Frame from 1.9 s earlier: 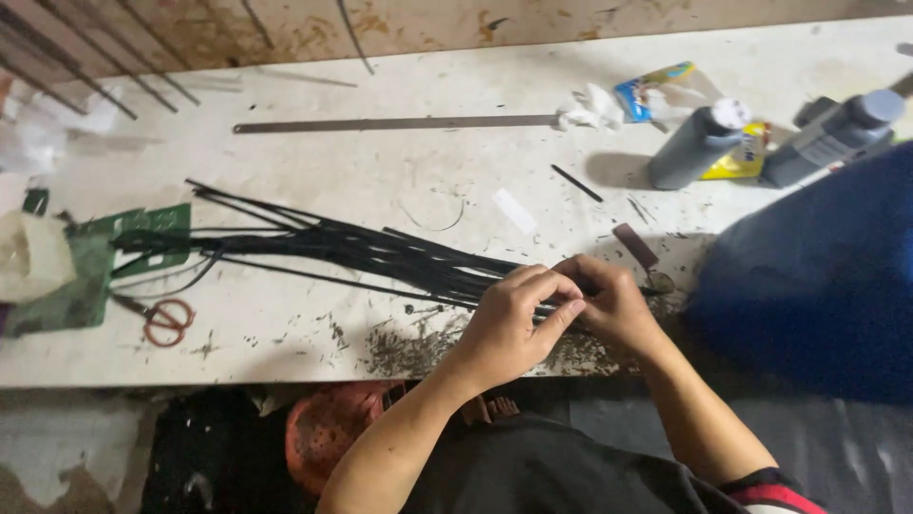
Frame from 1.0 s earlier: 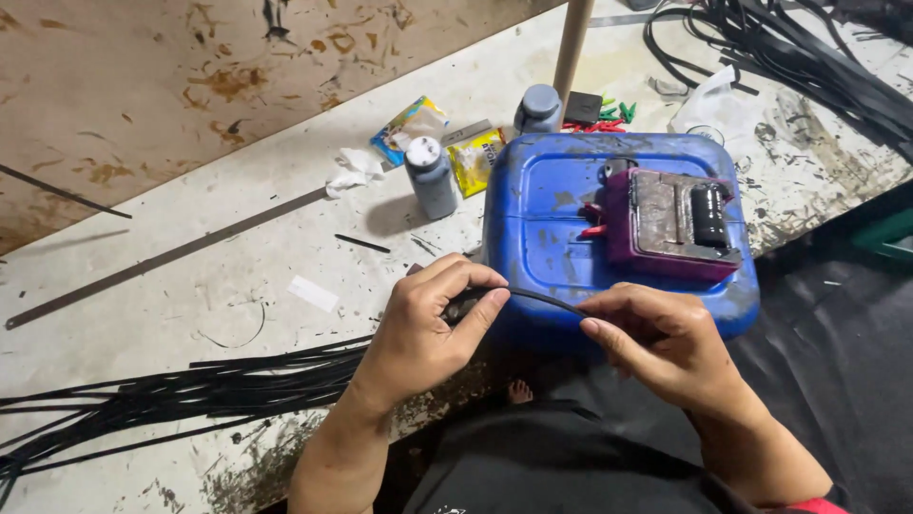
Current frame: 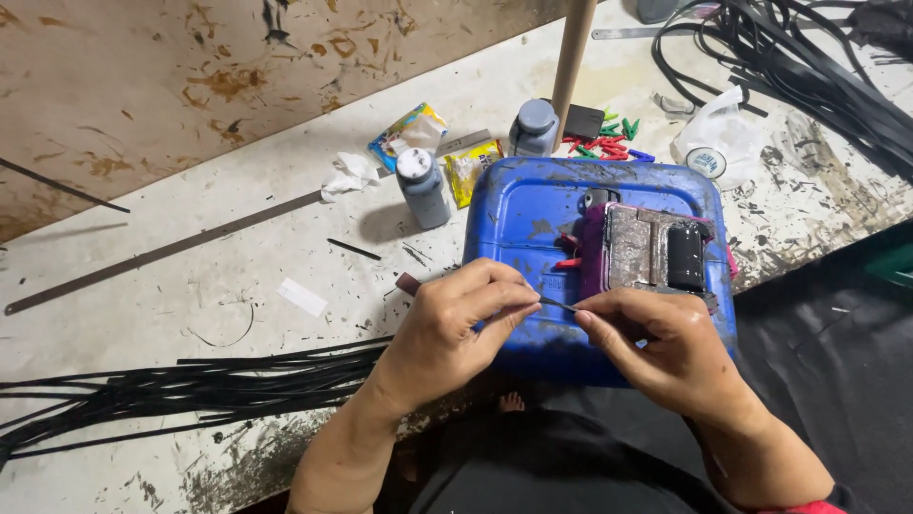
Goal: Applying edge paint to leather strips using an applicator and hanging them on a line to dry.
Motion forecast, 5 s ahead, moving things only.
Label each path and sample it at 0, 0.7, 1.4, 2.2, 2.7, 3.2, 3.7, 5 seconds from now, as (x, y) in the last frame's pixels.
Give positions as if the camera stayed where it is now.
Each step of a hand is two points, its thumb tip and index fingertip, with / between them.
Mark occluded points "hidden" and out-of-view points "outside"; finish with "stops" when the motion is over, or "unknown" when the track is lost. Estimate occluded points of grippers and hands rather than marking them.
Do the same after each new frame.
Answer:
black leather strip: (559, 304) (553, 291) (563, 285) (579, 289) (580, 278) (632, 267) (653, 251) (682, 260)
left hand: (534, 302)/(542, 303) (509, 263)/(507, 265) (524, 266)/(514, 289) (554, 281)/(555, 280) (489, 263)/(489, 268) (592, 262)/(591, 258) (619, 249)/(624, 241) (648, 267)/(652, 264)
right hand: (582, 316)/(572, 315) (586, 311)/(575, 312) (593, 299)/(583, 301) (606, 293)/(598, 310) (635, 301)/(630, 309) (671, 266)/(671, 264) (696, 260)/(682, 252) (723, 269)/(708, 267)

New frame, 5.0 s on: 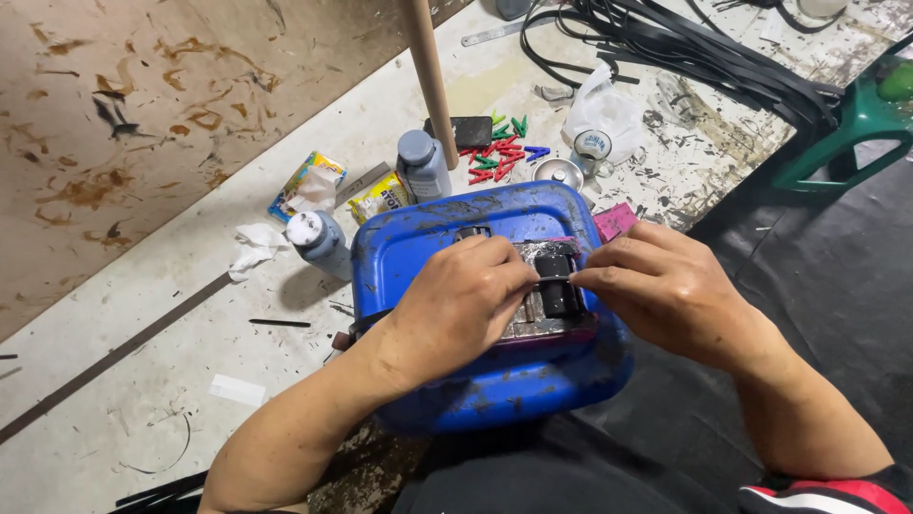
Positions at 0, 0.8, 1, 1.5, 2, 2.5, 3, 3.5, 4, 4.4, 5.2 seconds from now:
black leather strip: (555, 278) (566, 279) (547, 281) (552, 280) (557, 279) (567, 277) (570, 278) (572, 278) (573, 280) (558, 283) (560, 284)
left hand: (529, 291)/(531, 287) (522, 288)/(516, 291) (523, 288)/(515, 292) (524, 288)/(510, 294) (522, 288)/(507, 294) (521, 290)/(510, 293) stops
right hand: (589, 281)/(578, 281) (620, 276)/(598, 281) (589, 279)/(568, 278) (593, 282)/(577, 281) (597, 285)/(582, 280) (610, 283)/(594, 279) (613, 281)/(600, 276) (616, 282)/(604, 278) (618, 285)/(607, 279) (592, 281)/(584, 280) (583, 288)/(586, 278)

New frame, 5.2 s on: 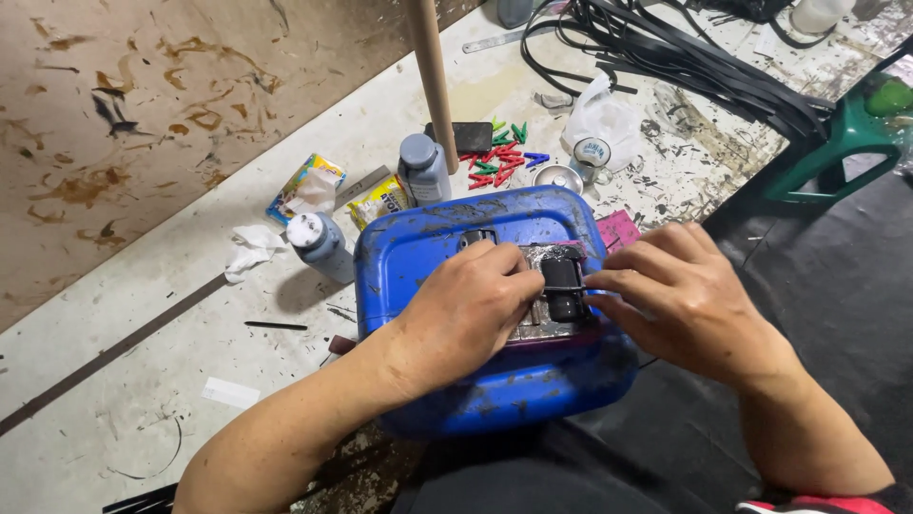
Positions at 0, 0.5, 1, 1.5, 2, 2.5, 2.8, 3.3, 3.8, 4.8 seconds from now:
right hand: (588, 294)/(591, 285) (591, 292)/(596, 282) (600, 292)/(608, 285) (609, 290)/(617, 285) (606, 291)/(619, 289) (609, 293)/(621, 286) (595, 287)/(606, 288) stops

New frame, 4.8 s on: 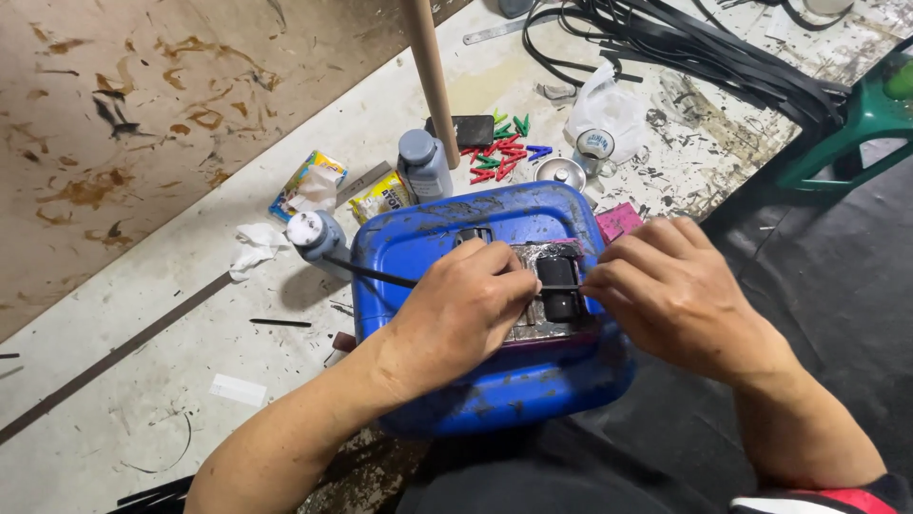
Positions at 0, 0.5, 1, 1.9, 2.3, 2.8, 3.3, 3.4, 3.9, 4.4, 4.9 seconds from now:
black leather strip: (561, 288) (566, 285) (571, 283) (572, 279) (560, 281) (563, 281) (566, 281) (567, 280) (569, 284) (591, 280) (618, 279)
left hand: (525, 294)/(520, 301) (528, 291)/(528, 296) (528, 291)/(534, 293) (525, 290)/(540, 286) (527, 289)/(540, 287) (527, 288)/(538, 286) (523, 292)/(537, 287) (522, 291)/(537, 287) (526, 298)/(548, 286) (550, 286)/(544, 288) (582, 275)/(572, 258)
right hand: (588, 283)/(600, 287) (592, 281)/(606, 284) (596, 282)/(612, 282) (597, 279)/(613, 281) (577, 276)/(590, 282) (582, 275)/(597, 281) (590, 276)/(603, 281) (589, 277)/(599, 278) (592, 275)/(605, 285) (612, 276)/(626, 285) (647, 279)/(661, 287)

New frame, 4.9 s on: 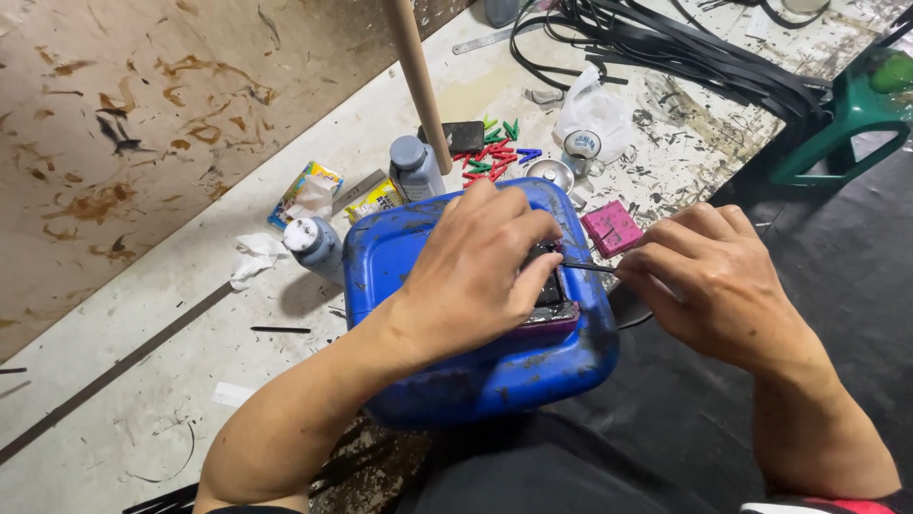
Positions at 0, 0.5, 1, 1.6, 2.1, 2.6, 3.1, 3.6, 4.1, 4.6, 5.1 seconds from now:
black leather strip: (596, 267) (607, 283) (617, 316) (515, 424) outside outside outside outside outside outside outside
left hand: (557, 262)/(548, 246) (388, 277)/(366, 241) (394, 319)/(326, 252) (359, 449)/(366, 450) outside outside outside outside outside outside unknown
right hand: (623, 265)/(637, 272) (626, 281)/(635, 290) (631, 323)/(644, 326) (526, 429)/(545, 437) outside outside outside outside outside outside outside

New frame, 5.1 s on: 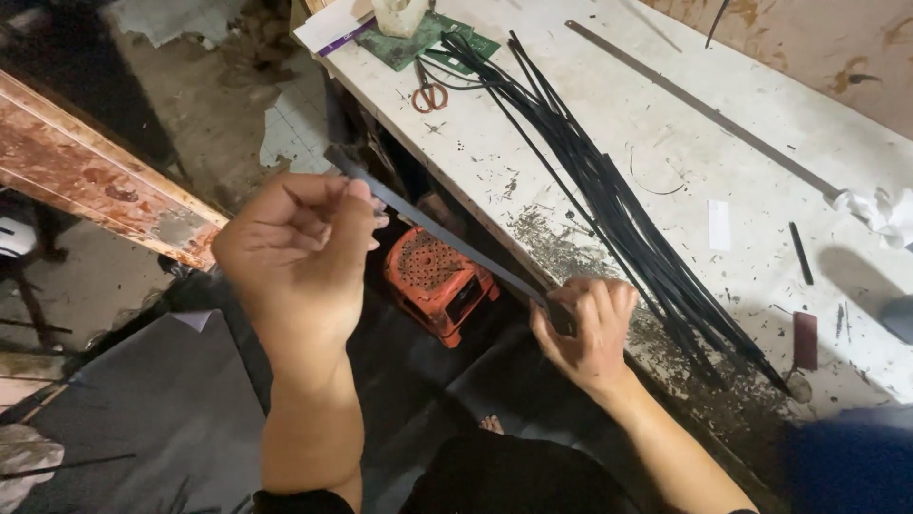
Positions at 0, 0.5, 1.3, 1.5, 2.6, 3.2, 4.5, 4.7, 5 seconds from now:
black leather strip: (478, 258) (422, 248) (337, 260) (318, 267) outside outside outside hidden hidden
left hand: (359, 185)/(356, 196) (267, 173)/(263, 185) (81, 237)/(89, 261) (32, 281)/(36, 300) (337, 103)/(335, 108) outside unknown
right hand: (538, 300)/(557, 298) (522, 294)/(536, 298) (478, 257)/(487, 262) (473, 243)/(481, 246) outside outside outside outside unknown

